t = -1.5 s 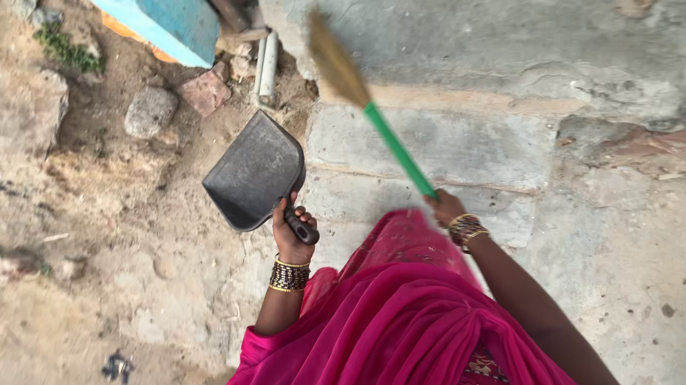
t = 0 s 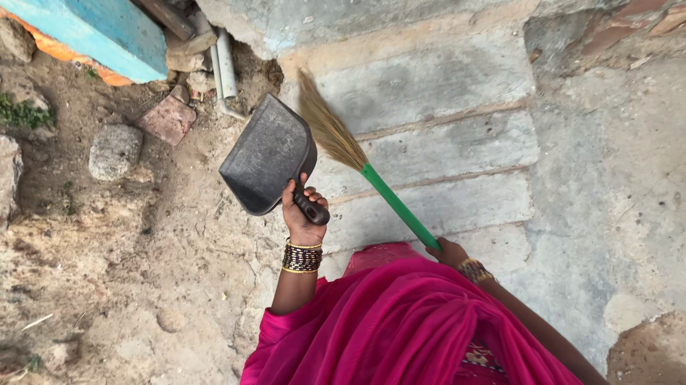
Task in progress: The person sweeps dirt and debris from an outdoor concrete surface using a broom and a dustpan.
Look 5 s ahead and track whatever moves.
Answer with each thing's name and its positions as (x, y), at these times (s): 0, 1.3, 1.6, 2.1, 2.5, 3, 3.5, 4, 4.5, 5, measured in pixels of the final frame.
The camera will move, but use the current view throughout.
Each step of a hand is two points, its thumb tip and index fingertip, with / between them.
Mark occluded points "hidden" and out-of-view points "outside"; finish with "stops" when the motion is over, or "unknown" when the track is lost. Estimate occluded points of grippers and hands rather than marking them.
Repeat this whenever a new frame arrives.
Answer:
dark grey plastic dustpan: (270, 157) (272, 279) (300, 313) (303, 342) (296, 328) (341, 271) (324, 282) (334, 266) (355, 236) (369, 239)
grass broom with green handle: (369, 172) (376, 205) (468, 195) (500, 201) (388, 212) (316, 219) (313, 218) (403, 310) (422, 279) (424, 280)
left hand: (290, 182)/(302, 177) (285, 301)/(295, 293) (314, 331)/(324, 323) (321, 357)/(330, 347) (321, 349)/(326, 337) (354, 329)/(364, 317) (302, 362)/(309, 357) (304, 366)/(313, 360) (320, 358)/(335, 343) (305, 347)/(324, 328)
right hand: (423, 247)/(433, 245) (422, 271)/(429, 276) (485, 255)/(483, 260) (492, 268)/(495, 265) (423, 277)/(425, 270) (376, 297)/(378, 293) (376, 301)/(378, 298) (390, 292)/(393, 291) (412, 259)/(413, 257) (414, 262)/(415, 261)

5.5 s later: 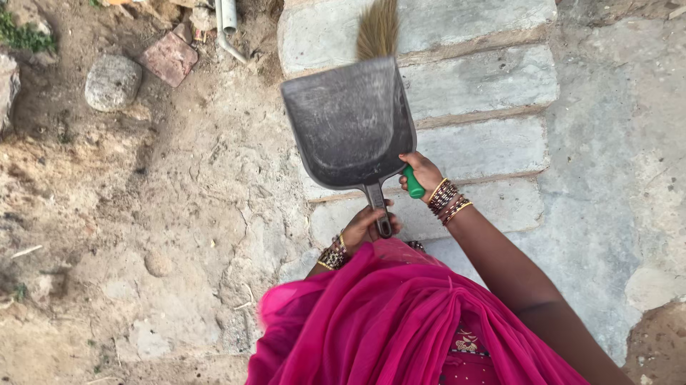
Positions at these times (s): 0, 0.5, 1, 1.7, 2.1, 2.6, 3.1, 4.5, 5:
dark grey plastic dustpan: (352, 128) (136, 195) (16, 304) (257, 165) (230, 201) (239, 181) (208, 212) (212, 206) (237, 252)
grass broom with green handle: (378, 48) (481, 64) (455, 63) (379, 70) (572, 62) (423, 99) (378, 119) (457, 173) (456, 177)
left hand: (369, 207)/(388, 203) (170, 223)/(169, 225) (2, 332)/outside (279, 210)/(286, 203) (256, 236)/(263, 229) (269, 223)/(276, 217) (241, 248)/(247, 241) (232, 238)/(240, 234) (255, 287)/(264, 281)
right hand: (401, 154)/(404, 157) (489, 142)/(493, 131) (458, 170)/(456, 159) (420, 158)/(419, 148) (529, 117)/(538, 105) (433, 199)/(428, 192) (393, 210)/(389, 206) (442, 279)/(442, 266) (464, 263)/(460, 253)

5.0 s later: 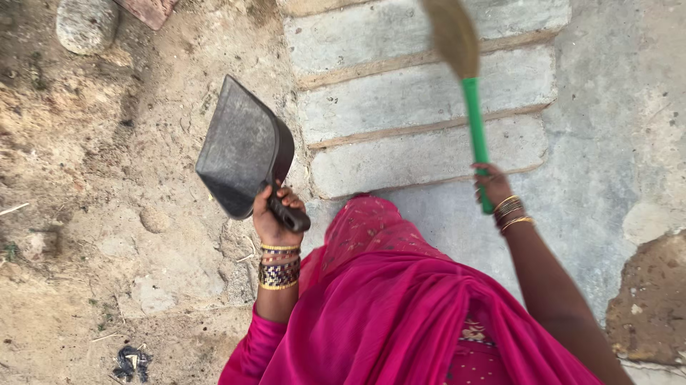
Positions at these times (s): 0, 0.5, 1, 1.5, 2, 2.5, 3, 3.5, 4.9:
dark grey plastic dustpan: (245, 151) (238, 198) (202, 171) (200, 184) (214, 184) (216, 189) (220, 184) (235, 179) (276, 188)
grass broom with green handle: (469, 86) (575, 82) (358, 106) (321, 122) (499, 76) (468, 83) (321, 141) (413, 159) (390, 155)
left hand: (266, 188)/(275, 183) (262, 232)/(269, 225) (232, 213)/(240, 205) (227, 220)/(235, 213) (239, 222)/(247, 217) (243, 227)/(251, 221) (247, 223)/(255, 217) (261, 219)/(269, 214) (303, 227)/(310, 221)
right hand: (477, 177)/(472, 168) (518, 151)/(523, 136) (400, 195)/(392, 180) (393, 212)/(382, 197) (489, 156)/(494, 136) (458, 173)/(457, 156) (399, 220)/(387, 208) (460, 244)/(456, 235) (457, 244)/(451, 239)

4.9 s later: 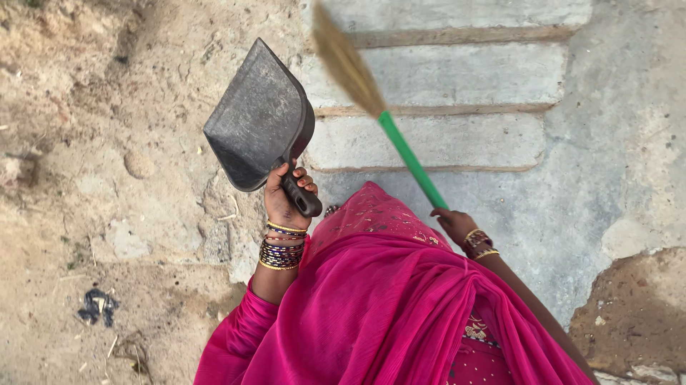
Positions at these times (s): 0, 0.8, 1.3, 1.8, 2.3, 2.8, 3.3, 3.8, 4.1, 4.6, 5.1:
dark grey plastic dustpan: (260, 119) (217, 154) (191, 196) (188, 208) (207, 207) (228, 196) (250, 187) (253, 193) (259, 192) (263, 195) (265, 196)
grass broom with green handle: (386, 120) (460, 147) (476, 165) (317, 163) (444, 157) (528, 169) (349, 194) (468, 216) (515, 221) (457, 175) (403, 200)
left hand: (283, 165)/(292, 161) (237, 201)/(247, 196) (208, 236)/(217, 231) (205, 244)/(214, 239) (227, 244)/(235, 239) (246, 239)/(255, 234) (265, 232)/(274, 227) (270, 237)/(278, 233) (274, 237)/(283, 233) (275, 240)/(283, 236) (277, 241)/(285, 236)
right hand: (438, 220)/(433, 214) (471, 225)/(468, 212) (430, 237)/(443, 215) (378, 247)/(361, 229) (448, 247)/(447, 222) (470, 243)/(483, 221) (413, 268)/(405, 260) (481, 293)/(477, 281) (498, 288)/(498, 274) (448, 274)/(447, 261) (440, 280)/(434, 272)

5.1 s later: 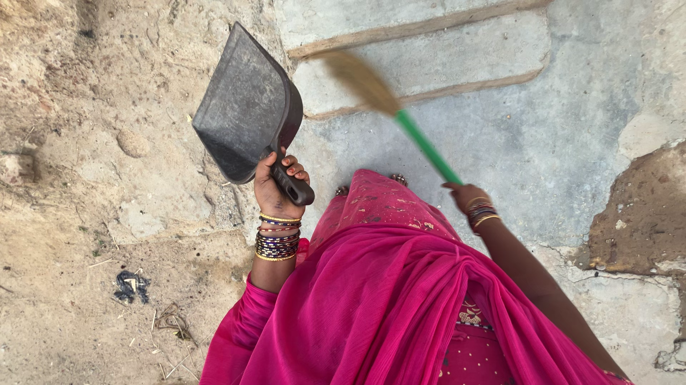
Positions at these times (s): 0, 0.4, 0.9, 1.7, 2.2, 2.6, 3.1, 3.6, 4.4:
dark grey plastic dustpan: (249, 107) (255, 121) (255, 142) (210, 212) (211, 216) (228, 201) (234, 222) (240, 234) hidden
grass broom with green handle: (402, 118) (543, 120) (543, 113) (323, 166) (468, 166) (552, 167) (413, 132) (326, 172) (538, 124)
left hand: (271, 155)/(280, 150) (279, 164)/(287, 159) (283, 182)/(290, 177) (236, 243)/(242, 237) (236, 245)/(244, 240) (256, 233)/(263, 227) (263, 252)/(270, 245) (269, 263)/(275, 255) unknown
right hand: (450, 192)/(443, 186) (523, 189)/(523, 177) (506, 186)/(510, 170) (400, 218)/(385, 212) (474, 237)/(471, 217) (501, 209)/(518, 189) (450, 207)/(436, 189) (402, 213)/(380, 206) (519, 188)/(527, 158)

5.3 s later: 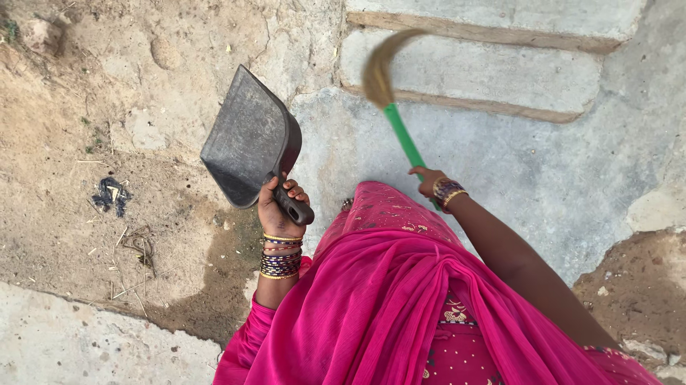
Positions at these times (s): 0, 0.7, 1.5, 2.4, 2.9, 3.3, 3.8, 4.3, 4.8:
dark grey plastic dustpan: (252, 140) (247, 140) (255, 140) (157, 175) (111, 136) (97, 78) outside outside outside
grass broom with green handle: (391, 110) (427, 61) (586, 153) (343, 51) (289, 29) outside outside outside outside
left hand: (273, 179)/(281, 175) (269, 179)/(277, 175) (282, 181)/(289, 176) (188, 201)/(196, 195) (139, 162)/(147, 158) (124, 104)/(134, 101) (85, 18)/(97, 16) outside outside
right hand: (425, 189)/(410, 172) (455, 159)/(448, 129) (547, 167)/(558, 155) (369, 149)/(362, 124) (331, 124)/(333, 96) (329, 66)/(338, 64) (312, 31)/(321, 27) outside outside

